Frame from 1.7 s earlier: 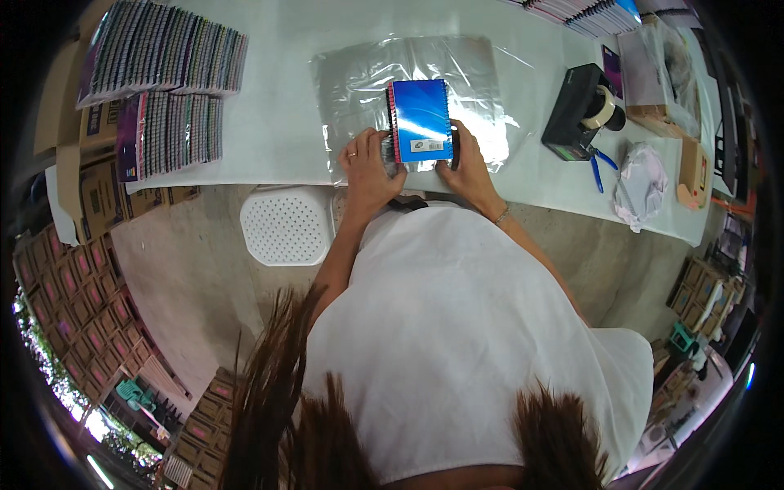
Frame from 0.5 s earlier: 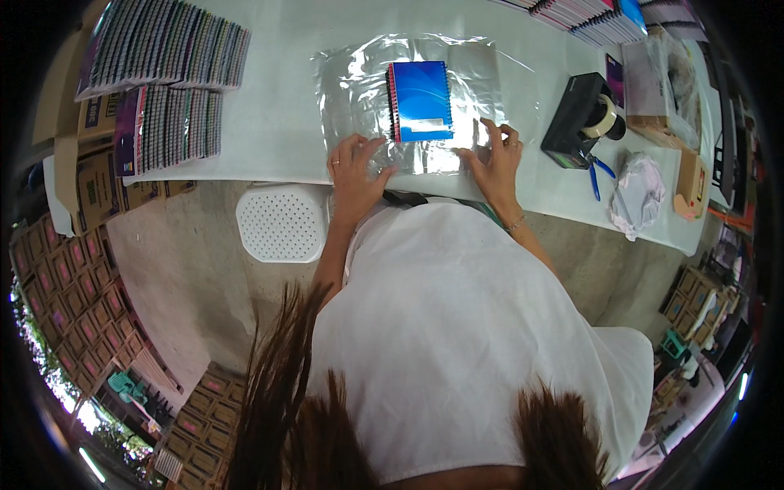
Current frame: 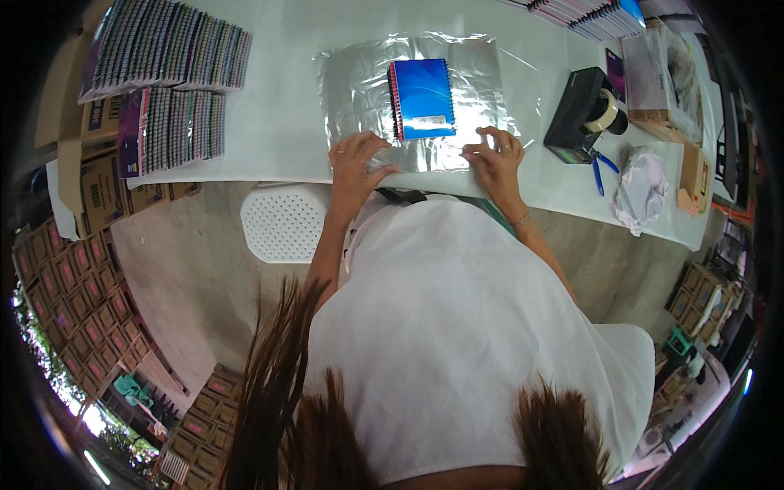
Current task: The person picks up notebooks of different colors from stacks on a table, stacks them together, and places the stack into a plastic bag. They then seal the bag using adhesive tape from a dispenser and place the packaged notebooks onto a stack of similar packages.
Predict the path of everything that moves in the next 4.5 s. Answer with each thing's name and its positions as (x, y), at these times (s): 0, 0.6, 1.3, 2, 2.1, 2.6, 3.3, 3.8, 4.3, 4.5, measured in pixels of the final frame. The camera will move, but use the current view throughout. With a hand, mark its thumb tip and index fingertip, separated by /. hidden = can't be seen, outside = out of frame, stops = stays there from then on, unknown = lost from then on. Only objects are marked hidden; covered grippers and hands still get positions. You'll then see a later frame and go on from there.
left hand: (391, 162)/(388, 153) (372, 151)/(373, 151) (400, 139)/(385, 115) (364, 115)/(348, 103) (361, 112)/(348, 104) (364, 81)/(365, 72) (368, 69)/(362, 77) (413, 75)/(405, 77) (395, 90)/(401, 80) (395, 105)/(402, 77)
right hand: (465, 159)/(467, 150) (491, 129)/(491, 122) (441, 137)/(447, 107) (465, 114)/(475, 97) (466, 112)/(482, 91) (470, 77)/(471, 75) (457, 69)/(460, 78) (425, 78)/(432, 80) stops

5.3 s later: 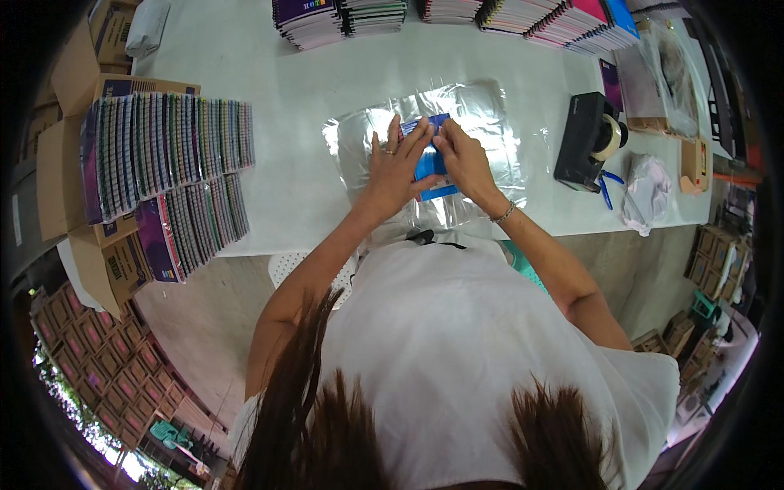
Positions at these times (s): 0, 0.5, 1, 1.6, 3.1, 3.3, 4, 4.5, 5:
stack of spiral notebooks with blue and purple outer covers: (430, 157) (429, 159) (432, 156) (432, 155) (433, 154) (435, 155) (433, 154) (442, 157) (452, 179)
clear plastic wrapping sheet: (430, 159) (429, 160) (432, 159) (432, 158) (434, 157) (435, 156) (433, 154) (442, 160) (453, 182)
left hand: (440, 182)/(430, 129) (442, 183)/(429, 129) (443, 180)/(426, 124) (424, 167)/(415, 139) (426, 166)/(416, 136) (424, 164)/(416, 133) (424, 143)/(395, 127) (425, 182)/(395, 134) (445, 217)/(407, 180)
right hand: (437, 137)/(443, 138) (439, 138)/(442, 138) (445, 170)/(434, 135) (511, 141)/(529, 119) (438, 155)/(447, 149) (424, 151)/(435, 144) (439, 143)/(454, 116) (456, 178)/(462, 117) (487, 172)/(496, 142)

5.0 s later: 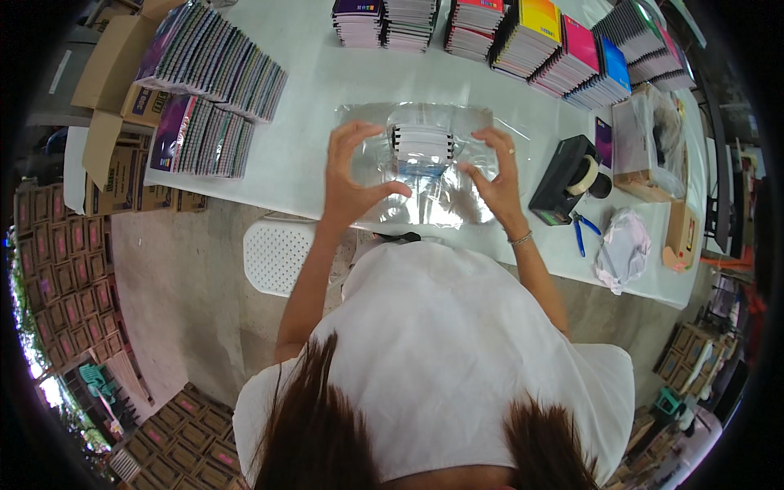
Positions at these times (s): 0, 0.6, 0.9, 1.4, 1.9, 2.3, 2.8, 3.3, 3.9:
left hand: (410, 181)/(386, 136) (414, 165)/(414, 151) (416, 148)/(410, 127) (418, 144)/(418, 135) (417, 166)/(423, 157) (422, 165)/(421, 164) (419, 166)/(419, 165) (416, 171)/(422, 170) (416, 175)/(425, 159)
right hand: (460, 166)/(472, 139) (432, 163)/(429, 145) (434, 142)/(435, 126) (430, 164)/(426, 137) (438, 169)/(443, 150) (573, 210)/(568, 211) (556, 235)/(551, 233) (459, 179)/(456, 189) (427, 161)/(427, 178)

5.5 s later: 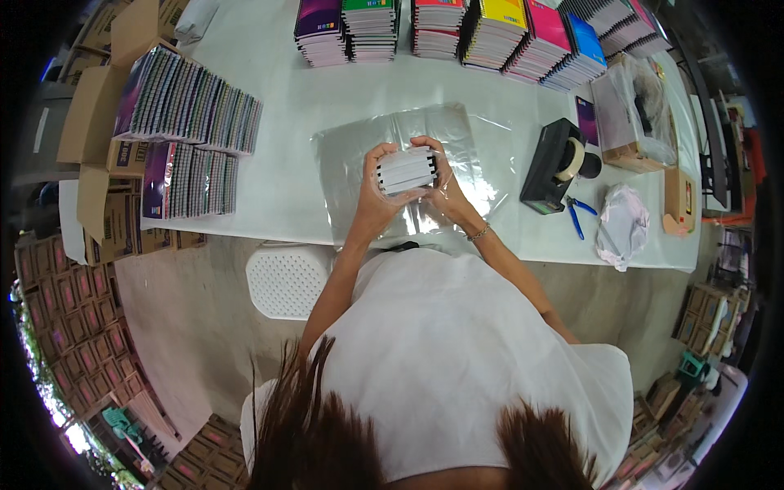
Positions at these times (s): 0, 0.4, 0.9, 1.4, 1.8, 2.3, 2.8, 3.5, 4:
left hand: (425, 196)/(393, 146) (407, 199)/(393, 151) (390, 185)/(384, 168) (351, 158)/(339, 109) (384, 201)/(351, 168) (401, 189)/(399, 173) (398, 153)/(384, 136) (401, 169)/(399, 160) (403, 184)/(403, 178)
right hand: (409, 188)/(415, 141) (432, 180)/(425, 139) (443, 172)/(436, 156) (450, 109)/(438, 85) (448, 189)/(458, 143) (416, 184)/(410, 161) (411, 152)/(406, 141) (412, 183)/(410, 161) (433, 181)/(433, 166)

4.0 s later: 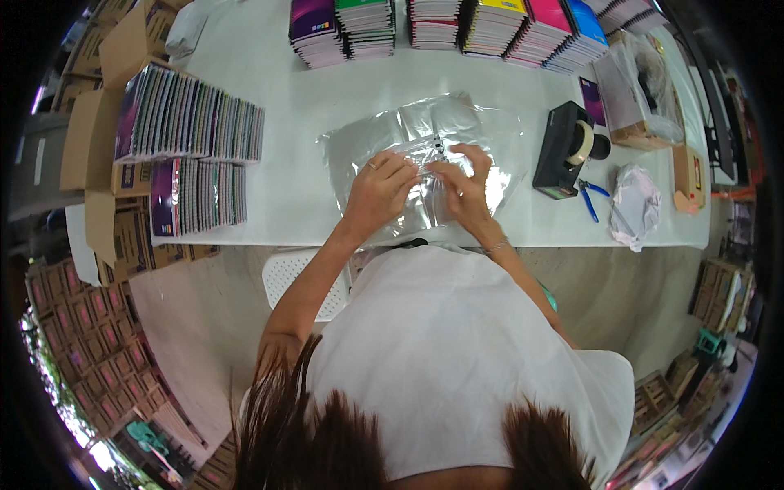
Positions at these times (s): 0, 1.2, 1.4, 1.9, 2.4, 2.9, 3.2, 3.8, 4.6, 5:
stack of spiral notebooks with blue and purple outer covers: (418, 159) (418, 156) (418, 156) (418, 155) (416, 154) (416, 156) (405, 155) (143, 215) (145, 203) (145, 203)
clear plastic wrapping sheet: (418, 159) (418, 156) (418, 156) (418, 155) (416, 154) (416, 156) (405, 155) (143, 215) (145, 203) (145, 203)
left hand: (416, 181)/(415, 174) (418, 178)/(419, 176) (420, 180)/(420, 178) (419, 180)/(418, 179) (418, 197)/(428, 151) (425, 200)/(427, 148) (430, 176)/(423, 130) (167, 265)/(139, 246) (193, 234)/(176, 225) (381, 172)/(349, 153)
right hand: (445, 175)/(444, 160) (540, 198)/(535, 203) (474, 178)/(471, 185) (428, 169)/(433, 184) (428, 170)/(436, 185) (426, 176)/(449, 185) (451, 182)/(465, 187) (497, 180)/(504, 188) (501, 199)/(507, 198) (496, 214)/(503, 194)

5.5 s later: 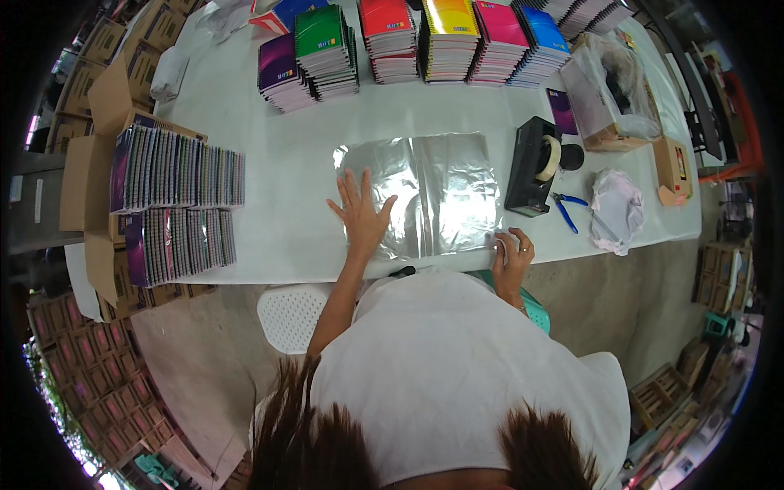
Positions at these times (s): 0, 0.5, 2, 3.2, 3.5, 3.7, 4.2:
blue spiral notebook: (544, 29) (544, 29) (534, 16) (382, 82) (370, 92) (363, 98) (349, 100)
pink spiral notebook: (501, 24) (501, 24) (501, 24) (398, 66) (389, 75) (383, 79) (373, 76)
yellow spiral notebook: (450, 17) (450, 17) (450, 17) (450, 17) (449, 9) outside (341, 10)
left hand: (395, 199)/(365, 172) (403, 197)/(371, 173) (458, 76)/(426, 39) (386, 55)/(389, 50) (373, 66)/(374, 61) (354, 71)/(363, 67) (294, 76)/(333, 54)
right hand: (499, 245)/(499, 234) (514, 205)/(508, 200) (544, 24)/(557, 19) (454, 21)/(471, 5) (455, 15)/outside outside outside

